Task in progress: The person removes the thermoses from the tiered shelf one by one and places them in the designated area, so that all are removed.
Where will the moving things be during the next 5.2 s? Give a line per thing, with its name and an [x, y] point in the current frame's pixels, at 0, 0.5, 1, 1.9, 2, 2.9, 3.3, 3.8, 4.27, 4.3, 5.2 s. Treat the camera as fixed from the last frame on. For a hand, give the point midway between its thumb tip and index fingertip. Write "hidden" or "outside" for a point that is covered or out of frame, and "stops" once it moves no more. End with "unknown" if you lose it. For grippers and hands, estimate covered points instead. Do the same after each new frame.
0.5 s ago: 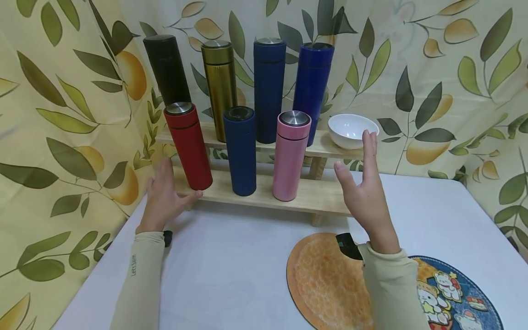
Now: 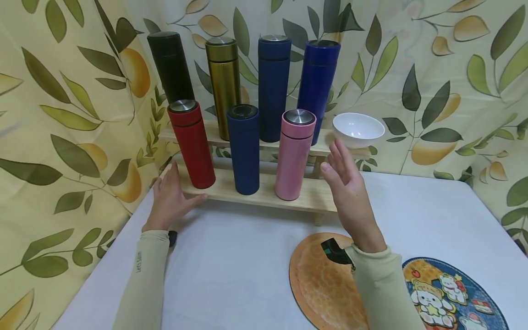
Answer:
pink thermos: [293, 156] [293, 156] [294, 157] [294, 156] [297, 156] [341, 137] [380, 130] [418, 130] [428, 136] [428, 137] [411, 158]
right hand: [338, 149] [318, 152] [301, 159] [296, 169] [297, 169] [334, 154] [365, 148] [398, 145] [410, 148] [411, 148] [404, 162]

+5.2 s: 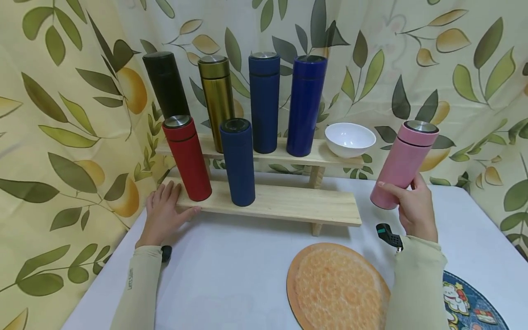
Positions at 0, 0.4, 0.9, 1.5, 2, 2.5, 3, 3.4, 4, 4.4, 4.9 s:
pink thermos: [402, 165] [392, 171] [382, 176] [380, 171] [380, 170] [379, 171] [366, 172] stops
right hand: [397, 169] [388, 175] [382, 181] [382, 176] [382, 176] [391, 175] [433, 146] [421, 128] [307, 129] [264, 144] [254, 160]

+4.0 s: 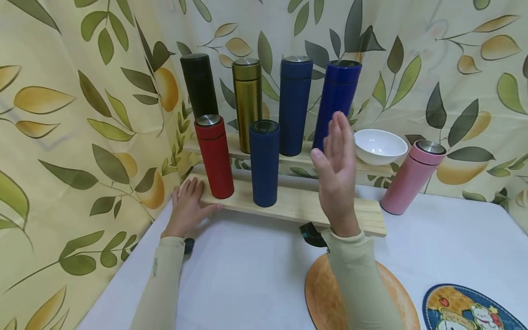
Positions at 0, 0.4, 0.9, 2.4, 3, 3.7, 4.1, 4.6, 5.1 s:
navy thermos with black top: [265, 164] [265, 164] [265, 164] [266, 162] [303, 129] [344, 124] [365, 140] [407, 154] [457, 174]
right hand: [340, 133] [293, 146] [280, 161] [273, 174] [304, 151] [339, 147] [358, 159] [392, 175] [439, 189]

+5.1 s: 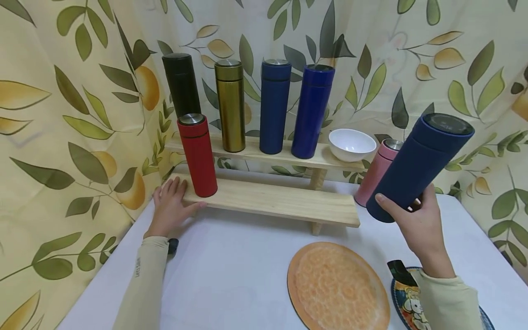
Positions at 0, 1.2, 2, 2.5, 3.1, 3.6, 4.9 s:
navy thermos with black top: [416, 168] [431, 178] [418, 171] [411, 172] [411, 172] [405, 171] [405, 171]
right hand: [402, 182] [428, 186] [419, 181] [415, 182] [414, 183] [438, 179] [394, 156]

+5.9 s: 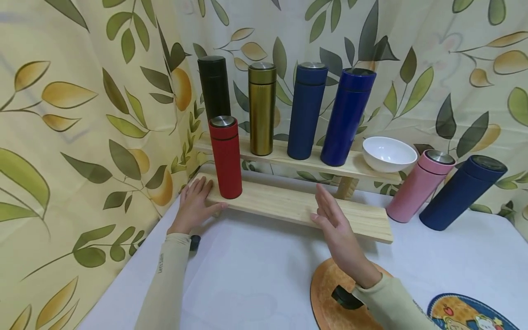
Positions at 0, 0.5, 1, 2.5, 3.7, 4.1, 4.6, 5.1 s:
red thermos: [227, 158] [227, 158] [227, 158] [226, 157] [227, 160] [237, 159] [253, 163] [282, 167]
right hand: [324, 197] [301, 191] [278, 181] [234, 147] [230, 147] [239, 145] [255, 149] [284, 154]

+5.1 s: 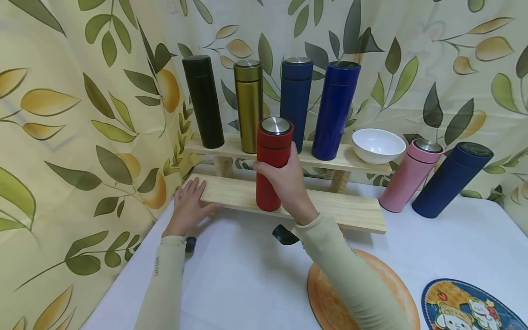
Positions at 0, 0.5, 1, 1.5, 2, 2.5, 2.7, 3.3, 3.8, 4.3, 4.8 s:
red thermos: [272, 164] [303, 165] [330, 170] [357, 175] [388, 183] [428, 192] [447, 196] [487, 208] [512, 204] [501, 193] [493, 190]
right hand: [273, 151] [305, 152] [331, 155] [357, 159] [388, 165] [430, 171] [449, 177] [495, 186] [519, 183] [511, 175] [506, 173]

